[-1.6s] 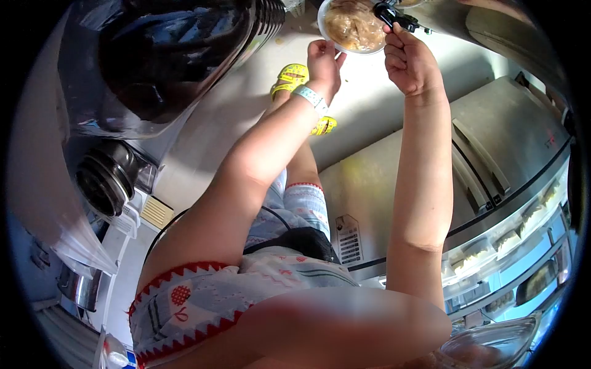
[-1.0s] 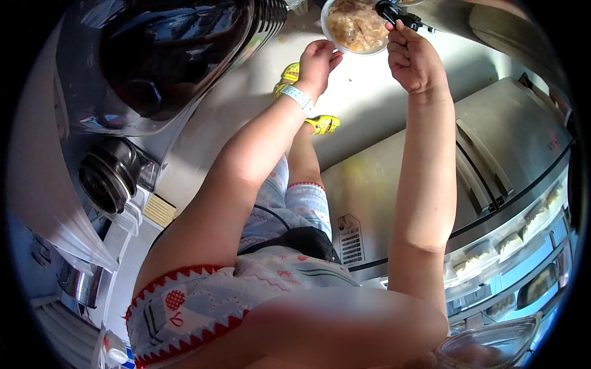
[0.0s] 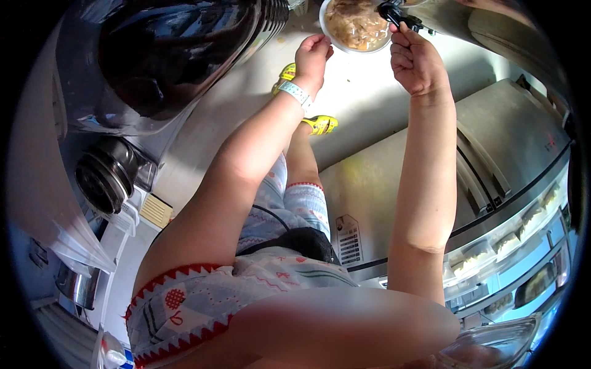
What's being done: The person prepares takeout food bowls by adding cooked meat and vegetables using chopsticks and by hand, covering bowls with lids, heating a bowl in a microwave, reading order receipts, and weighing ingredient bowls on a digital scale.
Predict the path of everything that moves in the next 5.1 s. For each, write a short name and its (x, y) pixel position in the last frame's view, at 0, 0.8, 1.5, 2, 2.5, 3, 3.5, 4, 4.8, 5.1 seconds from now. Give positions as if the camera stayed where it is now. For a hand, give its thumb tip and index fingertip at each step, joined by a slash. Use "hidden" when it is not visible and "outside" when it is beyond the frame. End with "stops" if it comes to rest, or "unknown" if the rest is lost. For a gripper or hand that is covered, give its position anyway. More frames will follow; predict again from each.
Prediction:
white bowl of meat soup: (356, 22) (356, 22) (357, 22) (356, 22) (356, 23) (356, 23) (357, 22) (365, 49) (469, 254) (492, 264)
left hand: (327, 40)/(326, 37) (328, 39)/(327, 36) (327, 40)/(327, 37) (325, 38)/(325, 35) (323, 35)/(324, 33) (320, 18)/(320, 14) (322, 12)/(321, 8) (329, 36)/(331, 30) (488, 250)/(488, 237) (511, 262)/(510, 255)
right hand: (401, 24)/(389, 27) (401, 23)/(389, 28) (402, 24)/(389, 27) (401, 23)/(388, 28) (401, 23)/(387, 27) (420, 38)/(410, 36) (389, 42)/(389, 39) (396, 81)/(396, 75) (452, 273)/(454, 267) (474, 275)/(474, 270)

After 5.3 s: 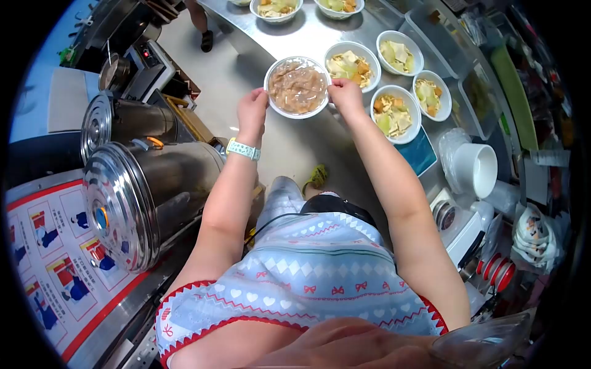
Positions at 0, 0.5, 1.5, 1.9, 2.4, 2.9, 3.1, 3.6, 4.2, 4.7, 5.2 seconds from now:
white bowl of meat soup: (297, 88) (293, 47) (315, 35) stops
clear round plastic lid: hidden hidden hidden hidden hidden hidden hidden hidden hidden (358, 354) (326, 217)
left hand: (266, 92)/(268, 91) (263, 43)/(265, 43) (292, 75)/(290, 81) (412, 249)/(400, 247) (415, 355)/(413, 354) outside outside outside outside (344, 362)/(337, 361) (296, 240)/(285, 222)
right hand: (328, 87)/(328, 85) (319, 49)/(323, 49) outside outside outside outside outside outside outside (370, 351)/(361, 350) (360, 201)/(357, 185)

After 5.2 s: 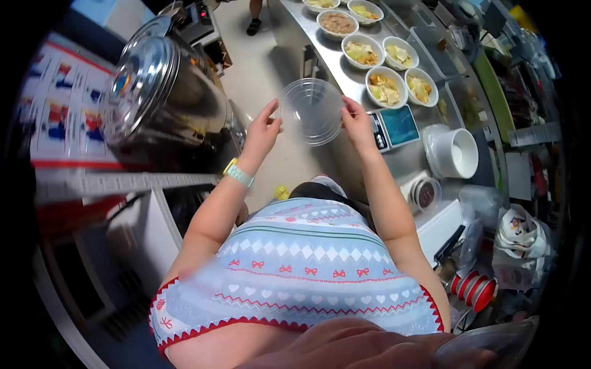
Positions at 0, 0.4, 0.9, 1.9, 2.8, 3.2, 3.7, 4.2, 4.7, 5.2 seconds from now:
clear round plastic lid: (311, 112) (335, 19) (338, 26) (340, 25) (338, 25) (339, 25) (338, 27) (339, 25) stops
left hand: (281, 121)/(277, 103) (308, 23)/(307, 16) (325, 18)/(324, 6) (324, 22)/(332, 3) (321, 21)/(329, 4) (322, 21)/(330, 3) (323, 18)/(330, 4) (320, 20)/(327, 7) (326, 15)/(325, 2) (541, 160)/(555, 165)
right hand: (342, 109)/(342, 98) (351, 24)/(352, 22) (359, 24)/(361, 24) (335, 10)/(342, 8) (339, 29)/(355, 19) (335, 10)/(343, 6) (352, 24)/(360, 26) (337, 22)/(355, 22) (545, 135)/(553, 155) unknown

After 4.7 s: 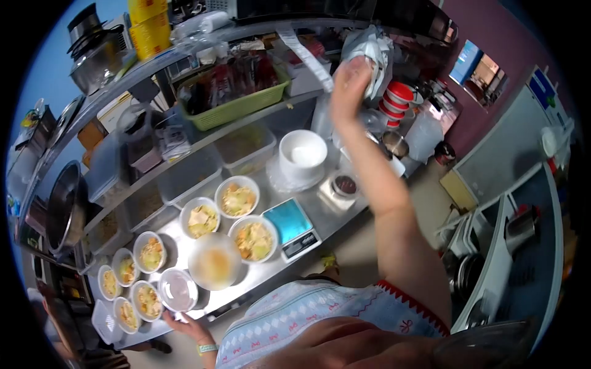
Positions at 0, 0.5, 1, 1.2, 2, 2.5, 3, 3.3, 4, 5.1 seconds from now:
black microwave door: (309, 8) (313, 3) (282, 16) (292, 16) (242, 62) stops
rectangular plastic container of rice: hidden hidden outside outside outside outside (373, 184) (382, 298) outside hidden
left hand: (184, 311)/(166, 311) (371, 93)/(376, 72) (371, 101)/(345, 57) (385, 112)/(373, 67) (331, 89)/(315, 78) outside/(295, 3) (366, 129)/(351, 125) (396, 316)/(382, 323) outside (182, 316)/(187, 312)
right hand: (330, 70)/(347, 61) (376, 3)/outside outside outside outside outside (375, 126)/(362, 121) (379, 280)/(373, 285) outside (176, 268)/(180, 263)

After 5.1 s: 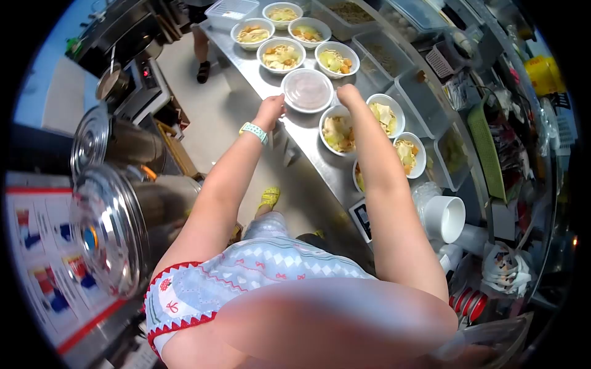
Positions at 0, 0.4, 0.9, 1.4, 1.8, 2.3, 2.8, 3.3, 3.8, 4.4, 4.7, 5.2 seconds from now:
white bowl of meat soup: (307, 91) (305, 87) (419, 179) (538, 272) (569, 218) (568, 183) hidden hidden hidden hidden hidden hidden
clear round plastic lid: (307, 89) (305, 86) (421, 178) (545, 269) hidden hidden hidden hidden hidden hidden hidden hidden
left hand: (282, 96)/(286, 101) (278, 94)/(281, 95) (396, 159)/(398, 159) (546, 256)/(544, 256) unknown
right hand: (336, 90)/(339, 94) (329, 88)/(329, 90) (448, 209)/(440, 209) (542, 286)/(539, 282) unknown

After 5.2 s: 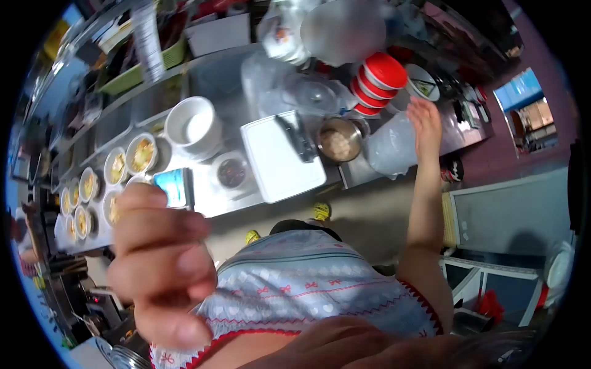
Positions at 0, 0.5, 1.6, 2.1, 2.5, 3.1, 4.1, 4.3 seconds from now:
printed paper order receipt: hidden hidden (387, 21) (396, 21) (428, 109) (310, 259) (204, 237) (186, 224)
left hand: (206, 274)/(202, 287) (367, 193)/(370, 188) (389, 194)/(392, 187) (393, 187)/(394, 179) (426, 167)/(422, 143) (290, 283)/(283, 280) (198, 244)/(196, 246) (164, 241)/(163, 245)
right hand: (421, 108)/(417, 99) (384, 9)/(385, 1) (387, 25)/(386, 16) (408, 29)/(406, 25) (439, 110)/(440, 104) (335, 233)/(335, 223) (219, 231)/(212, 238) (222, 212)/(212, 217)

